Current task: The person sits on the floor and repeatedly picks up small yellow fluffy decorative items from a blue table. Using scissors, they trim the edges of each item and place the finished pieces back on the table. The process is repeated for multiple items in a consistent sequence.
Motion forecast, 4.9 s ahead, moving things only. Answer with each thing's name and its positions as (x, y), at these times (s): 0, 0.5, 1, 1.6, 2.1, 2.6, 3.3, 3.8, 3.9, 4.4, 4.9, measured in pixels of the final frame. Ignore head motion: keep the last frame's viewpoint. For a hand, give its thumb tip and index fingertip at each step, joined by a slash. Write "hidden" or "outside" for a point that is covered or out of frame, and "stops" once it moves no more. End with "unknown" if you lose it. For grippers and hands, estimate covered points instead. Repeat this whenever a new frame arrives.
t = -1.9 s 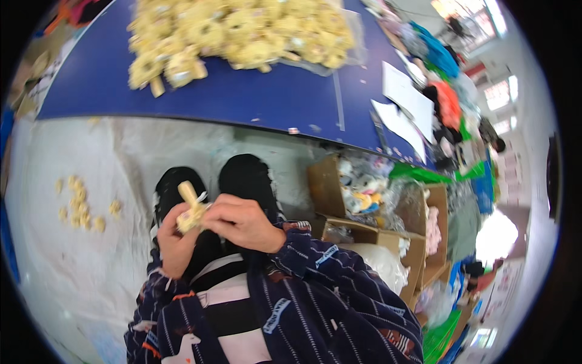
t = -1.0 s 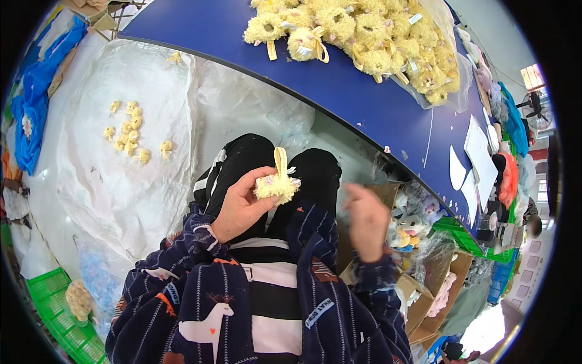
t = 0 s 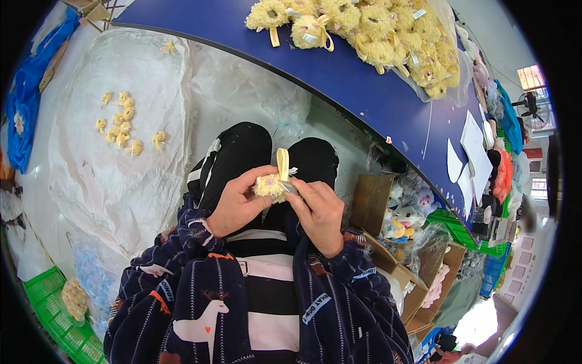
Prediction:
small dark thread scissors: (290, 188) (301, 193) (300, 172) (290, 161) (314, 47) (305, 169) (296, 186) (282, 187) (283, 185) (282, 198) (278, 201)
yellow fluffy plush with loop: (272, 187) (270, 189) (264, 186) (248, 168) (133, 134) stops
yellow fluffy plush with loop: (307, 32) (307, 32) (307, 32) (307, 32) (309, 32) (270, 167) (262, 187) (260, 189) (258, 182) (257, 184) (254, 192)
left hand: (272, 198)/(275, 171) (265, 195)/(271, 173) (257, 192)/(270, 182) (244, 184)/(252, 177) (209, 157)/(205, 133) (262, 180)/(267, 147) (256, 199)/(261, 173) (256, 195)/(260, 176) (258, 193)/(256, 164) (253, 189)/(256, 166) (241, 182)/(249, 168)
right hand: (289, 195)/(294, 179) (286, 189)/(293, 187) (282, 175)/(283, 164) (270, 161)/(276, 154) (311, 57)/(316, 40) (290, 168)/(291, 160) (280, 187)/(283, 184) (264, 198)/(273, 186) (266, 196)/(276, 184) (264, 200)/(273, 196) (262, 206)/(270, 198)

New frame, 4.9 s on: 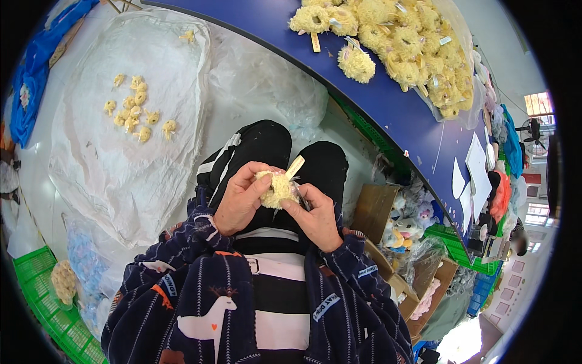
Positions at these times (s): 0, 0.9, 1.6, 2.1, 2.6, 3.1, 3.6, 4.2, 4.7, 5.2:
small dark thread scissors: (303, 200) (313, 195) (301, 195) (309, 182) (289, 198) (308, 191) (302, 188) (310, 190) (302, 195) (312, 187)
yellow fluffy plush with loop: (277, 189) (281, 187) (277, 196) (278, 189) (279, 176) (275, 177) (276, 179) (269, 173) (279, 183) (271, 177)
left hand: (265, 178)/(273, 166) (272, 179)/(282, 167) (272, 182)/(275, 175) (273, 178)/(285, 170) (278, 186)/(283, 165) (274, 186)/(278, 159) (274, 189)/(279, 162) (274, 184)/(272, 156) (279, 194)/(283, 164) (279, 189)/(269, 160)
right hand: (282, 204)/(290, 198) (295, 191)/(300, 187) (286, 190)/(287, 188) (294, 185)/(290, 184) (284, 199)/(289, 189) (291, 194)/(293, 195) (284, 196)/(285, 197) (291, 195)/(292, 194) (289, 193)/(292, 188) (297, 189)/(297, 190)

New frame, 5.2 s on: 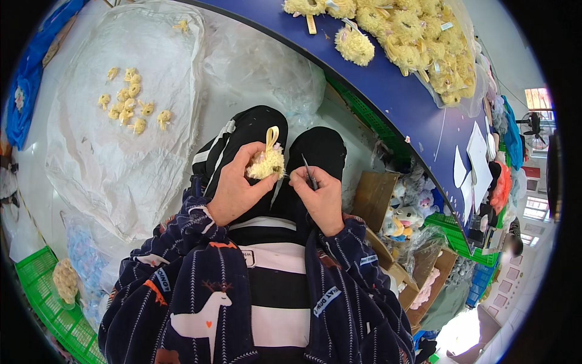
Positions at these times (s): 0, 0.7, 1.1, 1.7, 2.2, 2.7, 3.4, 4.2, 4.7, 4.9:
small dark thread scissors: (310, 174) (311, 174) (295, 175) (306, 171) (302, 169) (379, 63) (343, 150) (331, 164) (336, 54) (319, 37)
yellow fluffy plush with loop: (266, 164) (263, 162) (264, 157) (273, 171) (271, 178) (121, 129) stops
yellow fluffy plush with loop: (355, 45) (355, 45) (355, 45) (355, 45) (355, 45) (355, 45) (297, 155) (278, 160) (155, 125) (135, 111)
left hand: (275, 177)/(265, 147) (272, 174)/(261, 149) (263, 160)/(264, 143) (272, 178)/(275, 153) (279, 189)/(276, 174) (173, 137)/(160, 110) (284, 151)/(294, 133) (279, 175)/(282, 149) (170, 144)/(159, 116) (211, 146)/(206, 119)
right hand: (295, 177)/(294, 177) (292, 182)/(293, 183) (291, 183)/(293, 167) (287, 173)/(296, 154) (286, 172)/(290, 153) (360, 58)/(384, 42) (317, 150)/(318, 141) (301, 168)/(313, 153) (322, 55)/(333, 49) (309, 38)/(320, 36)

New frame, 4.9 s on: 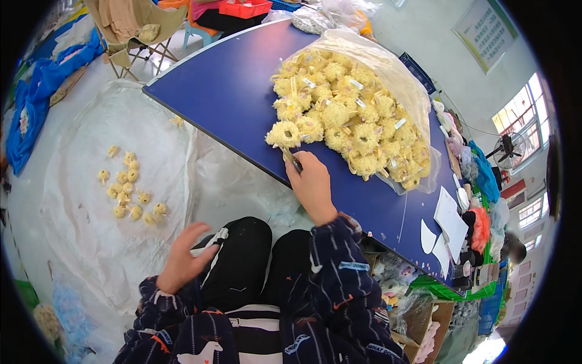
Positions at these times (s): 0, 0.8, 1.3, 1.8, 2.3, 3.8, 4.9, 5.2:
small dark thread scissors: (295, 162) (310, 276) (307, 276) (279, 271) (309, 271) (312, 265) (335, 242) (318, 260)
yellow fluffy plush with loop: (284, 135) (274, 260) (273, 259) (271, 255) (271, 266) (273, 272) hidden hidden
yellow fluffy plush with loop: hidden (363, 166) (363, 166) (363, 166) (363, 166) (363, 166) (305, 217) (278, 263)
left hand: (212, 251)/(207, 228) (267, 259)/(270, 246) (267, 262)/(271, 248) (265, 260)/(265, 249) (268, 274)/(269, 257) (268, 282)/(274, 262) (271, 252)/(273, 226) (269, 269)/(273, 257)
right hand: (287, 164)/(295, 160) (294, 270)/(299, 262) (290, 283)/(290, 283) (280, 277)/(286, 264) (289, 273)/(293, 259) (297, 273)/(302, 253) (318, 235)/(320, 228) (303, 265)/(296, 257)

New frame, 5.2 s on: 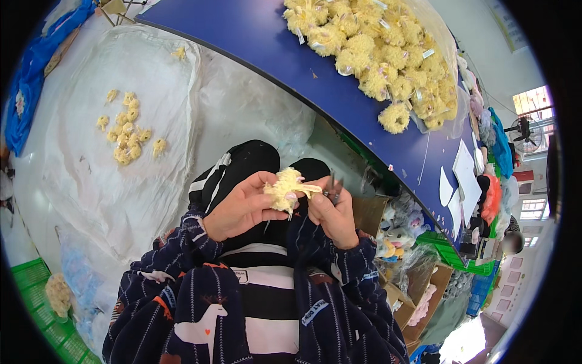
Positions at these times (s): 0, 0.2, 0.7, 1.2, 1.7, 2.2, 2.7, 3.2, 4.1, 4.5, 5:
small dark thread scissors: (332, 191) (325, 186) (307, 204) (303, 197) (389, 160) (365, 158) (302, 203) (312, 210) (305, 203) (319, 191) (379, 90)
yellow fluffy plush with loop: (286, 189) (272, 184) (273, 198) (271, 194) (181, 152) (148, 143) (148, 143) (148, 143) (148, 143) (148, 143) hidden
yellow fluffy plush with loop: (395, 117) (395, 117) (395, 117) (395, 117) (395, 117) (336, 150) (270, 177) (269, 179) (275, 202) (268, 199) (158, 153)
left hand: (273, 198)/(279, 184) (274, 199)/(266, 180) (268, 199)/(271, 181) (258, 186)/(261, 180) (186, 161)/(183, 145) (299, 188)/(300, 158) (267, 178)/(274, 160) (263, 173)/(272, 167) (272, 208)/(278, 192) (264, 202)/(273, 187) (203, 170)/(198, 145)
right hand: (313, 195)/(306, 186) (305, 193)/(304, 181) (285, 205)/(290, 199) (281, 205)/(282, 201) (377, 150)/(382, 144) (343, 154)/(351, 147) (288, 198)/(289, 187) (294, 217)/(295, 217) (283, 199)/(289, 190) (299, 186)/(299, 187) (369, 91)/(383, 85)

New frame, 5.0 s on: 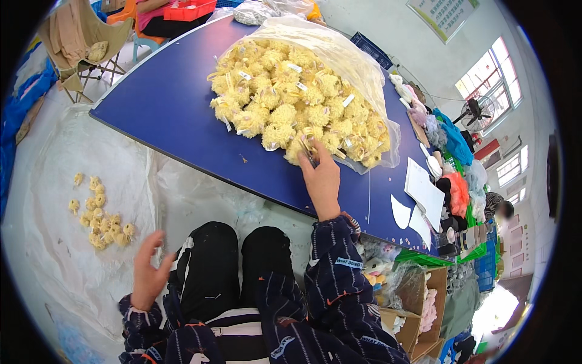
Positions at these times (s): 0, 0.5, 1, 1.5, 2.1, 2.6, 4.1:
small dark thread scissors: (309, 151) (279, 253) (264, 270) (263, 276) (278, 254) (282, 254) (292, 179)
yellow fluffy plush with loop: (300, 150) (245, 247) (235, 264) (231, 272) (236, 277) (232, 280) (121, 251)
yellow fluffy plush with loop: (277, 136) (277, 136) (277, 136) (277, 136) (277, 136) (277, 136) (266, 164)
left hand: (170, 257)/(161, 235) (247, 266)/(241, 231) (237, 274)/(235, 253) (238, 279)/(234, 260) (233, 285)/(238, 267) (234, 287)/(238, 279) (199, 256)/(201, 241)
right hand: (299, 155)/(312, 144) (269, 256)/(267, 247) (247, 275)/(252, 254) (244, 279)/(252, 273) (265, 264)/(258, 256) (265, 261)/(260, 256) (279, 176)/(282, 174)

